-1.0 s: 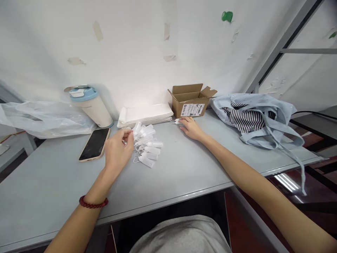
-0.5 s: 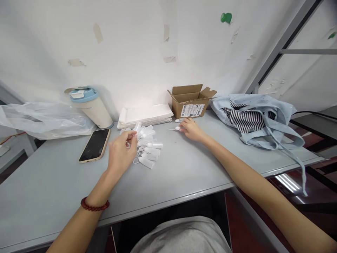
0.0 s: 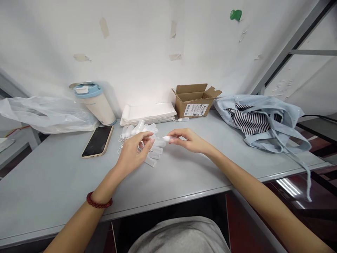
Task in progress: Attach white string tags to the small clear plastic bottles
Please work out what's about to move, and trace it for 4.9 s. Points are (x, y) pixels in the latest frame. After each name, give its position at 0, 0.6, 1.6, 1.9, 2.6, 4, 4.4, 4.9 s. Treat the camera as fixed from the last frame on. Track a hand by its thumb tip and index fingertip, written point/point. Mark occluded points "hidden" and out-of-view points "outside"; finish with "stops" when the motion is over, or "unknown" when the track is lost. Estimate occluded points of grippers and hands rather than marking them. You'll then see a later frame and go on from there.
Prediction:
white spray cap with thin tube: (167, 138) (165, 142) (165, 146) (164, 144) (166, 143) hidden hidden hidden
small clear plastic bottle: (149, 138) (158, 144) (160, 148) (160, 146) (160, 145) hidden hidden hidden
left hand: (153, 140)/(153, 136) (157, 143)/(160, 146) (158, 148)/(159, 153) (158, 148)/(160, 151) (157, 147)/(160, 149) (140, 135)/(141, 135) stops
right hand: (170, 140)/(166, 140) (168, 143)/(164, 144) (168, 146)/(163, 148) (167, 146)/(162, 146) (168, 144)/(164, 144) (184, 127)/(180, 120) (184, 126)/(181, 119) (184, 126)/(184, 125)

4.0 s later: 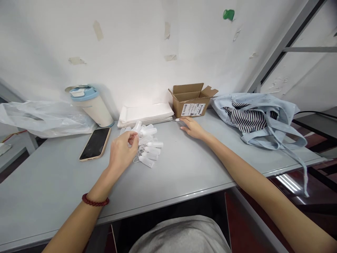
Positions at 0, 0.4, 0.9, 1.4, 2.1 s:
white spray cap with thin tube: (177, 120) (177, 120) (179, 124) (163, 134) (162, 139)
small clear plastic bottle: (134, 137) (134, 138) (135, 137) (145, 138) (154, 139)
left hand: (137, 137)/(138, 136) (137, 137)/(138, 135) (137, 136)/(139, 135) (147, 140)/(148, 135) (148, 141)/(150, 140)
right hand: (181, 127)/(178, 120) (182, 126)/(179, 120) (182, 126)/(182, 125) (169, 134)/(166, 135) (167, 139)/(164, 140)

